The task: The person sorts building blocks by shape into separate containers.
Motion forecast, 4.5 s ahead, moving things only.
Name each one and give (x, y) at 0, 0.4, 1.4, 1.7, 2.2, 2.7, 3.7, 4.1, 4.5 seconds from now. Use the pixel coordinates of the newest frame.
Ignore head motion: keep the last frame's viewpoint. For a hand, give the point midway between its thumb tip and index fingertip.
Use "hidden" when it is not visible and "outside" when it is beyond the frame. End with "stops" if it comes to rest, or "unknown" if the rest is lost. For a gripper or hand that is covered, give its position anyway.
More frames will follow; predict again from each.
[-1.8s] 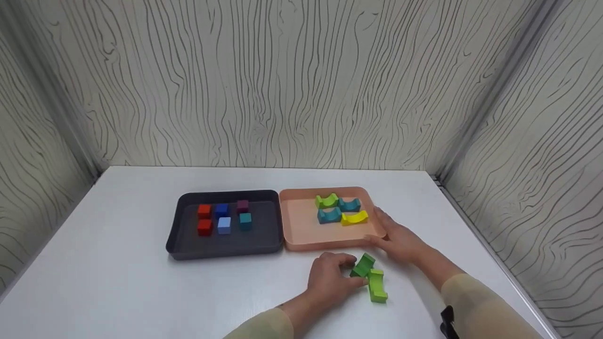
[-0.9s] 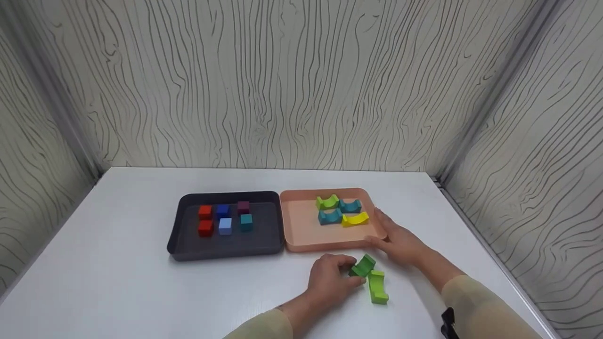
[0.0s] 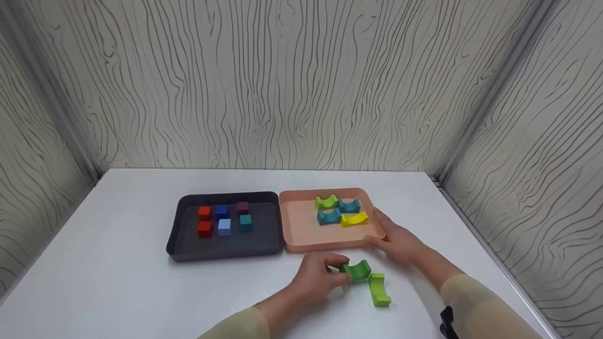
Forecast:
dark green arch block: (356, 272) (351, 255) (314, 200) (308, 204) (306, 203) (308, 206) stops
left hand: (359, 276) (354, 261) (316, 206) (310, 208) (307, 208) (310, 209) (312, 213) (310, 209) (305, 201)

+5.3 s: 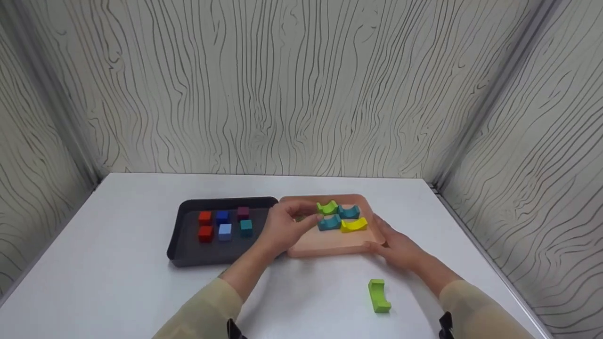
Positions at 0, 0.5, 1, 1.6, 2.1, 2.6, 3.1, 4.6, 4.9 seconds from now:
left hand: (329, 220) (356, 261) (376, 293) (388, 299) (395, 305) (397, 307) (393, 303) (381, 298) (381, 298)

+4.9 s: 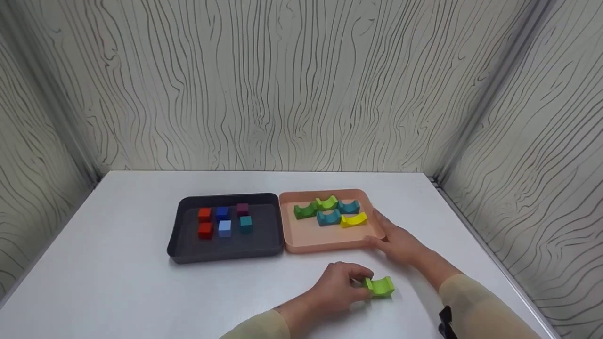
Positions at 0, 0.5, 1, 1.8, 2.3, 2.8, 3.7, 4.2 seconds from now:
lime green arch block: (380, 287) (375, 281) (361, 254) (330, 219) (333, 222) (337, 226) (333, 231) (332, 232)
left hand: (381, 293) (376, 287) (363, 260) (332, 227) (334, 229) (340, 232) (338, 238) (336, 236)

